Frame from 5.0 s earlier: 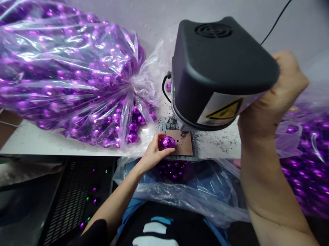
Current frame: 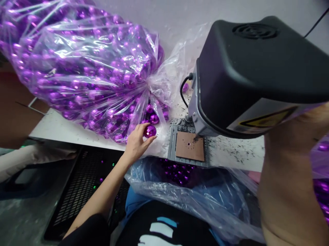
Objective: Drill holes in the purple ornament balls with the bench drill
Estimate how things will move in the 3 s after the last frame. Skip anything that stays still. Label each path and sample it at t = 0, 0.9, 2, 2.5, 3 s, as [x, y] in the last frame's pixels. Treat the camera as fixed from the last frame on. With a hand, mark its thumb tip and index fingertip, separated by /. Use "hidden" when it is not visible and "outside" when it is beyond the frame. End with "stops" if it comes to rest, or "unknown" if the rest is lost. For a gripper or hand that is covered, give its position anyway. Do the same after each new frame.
purple ornament ball: [150, 131] [181, 142] [193, 142] stops
left hand: [156, 136]/[152, 124] [185, 142]/[183, 135] [198, 147]/[194, 135] [199, 147]/[195, 140] [199, 147]/[193, 142]
right hand: [322, 59]/[289, 85] [324, 59]/[294, 85] outside/[292, 85] unknown

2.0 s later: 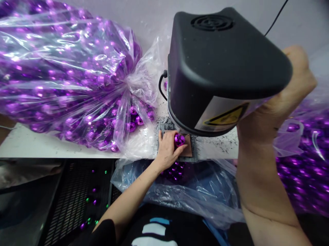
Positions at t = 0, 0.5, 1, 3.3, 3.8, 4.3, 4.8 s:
purple ornament ball: hidden hidden hidden [133, 113] [166, 141] [174, 138] [174, 138]
left hand: [185, 144]/[180, 132] [185, 144]/[181, 137] [185, 145]/[180, 140] [144, 121]/[142, 116] [166, 138]/[168, 134] [178, 140]/[175, 130] [178, 141]/[176, 132]

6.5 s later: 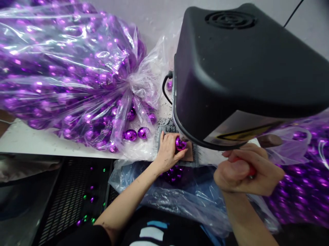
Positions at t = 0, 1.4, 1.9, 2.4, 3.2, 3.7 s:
purple ornament ball: [181, 143] [184, 178] hidden hidden hidden hidden
purple ornament ball: [143, 133] [143, 133] [146, 132] [145, 142] [175, 142] [179, 143]
drill feed lever with red grip: [248, 169] hidden hidden hidden [304, 81] hidden
left hand: [184, 148]/[183, 142] [189, 187]/[190, 167] [149, 134]/[144, 128] [136, 136]/[149, 132] [181, 148]/[175, 134] [186, 149]/[181, 136]

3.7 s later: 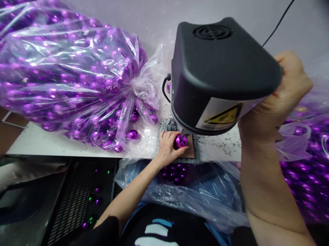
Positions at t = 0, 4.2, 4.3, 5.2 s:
purple ornament ball: [132, 135] [153, 140] [158, 143] [179, 142]
left hand: [187, 147]/[182, 134] [158, 146]/[157, 132] [163, 147]/[162, 135] [183, 145]/[180, 133]

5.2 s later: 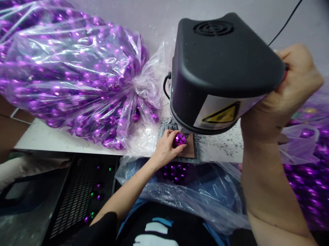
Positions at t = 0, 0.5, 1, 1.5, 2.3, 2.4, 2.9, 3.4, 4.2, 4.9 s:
purple ornament ball: [180, 141] [182, 141] [182, 141] [181, 142] [181, 142] [181, 141] [180, 161] hidden hidden hidden
purple ornament ball: hidden hidden hidden hidden hidden hidden hidden hidden [144, 136] [176, 139]
drill feed lever with red grip: [284, 74] [265, 106] [250, 132] [239, 152] hidden hidden hidden hidden hidden hidden
left hand: [184, 144]/[180, 132] [187, 145]/[183, 135] [188, 146]/[186, 137] [188, 145]/[186, 136] [187, 145]/[185, 139] [187, 145]/[184, 139] [185, 167]/[184, 149] [144, 127]/[149, 124] [140, 136]/[146, 127] [182, 145]/[177, 133]
right hand: [274, 49]/[260, 78] [282, 54]/[256, 79] unknown

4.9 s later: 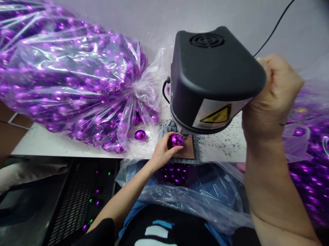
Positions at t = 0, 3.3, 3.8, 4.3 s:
purple ornament ball: [176, 141] [182, 142] [188, 171] hidden
left hand: [182, 146]/[177, 135] [187, 147]/[185, 138] [195, 182]/[192, 159] [147, 131]/[143, 130]

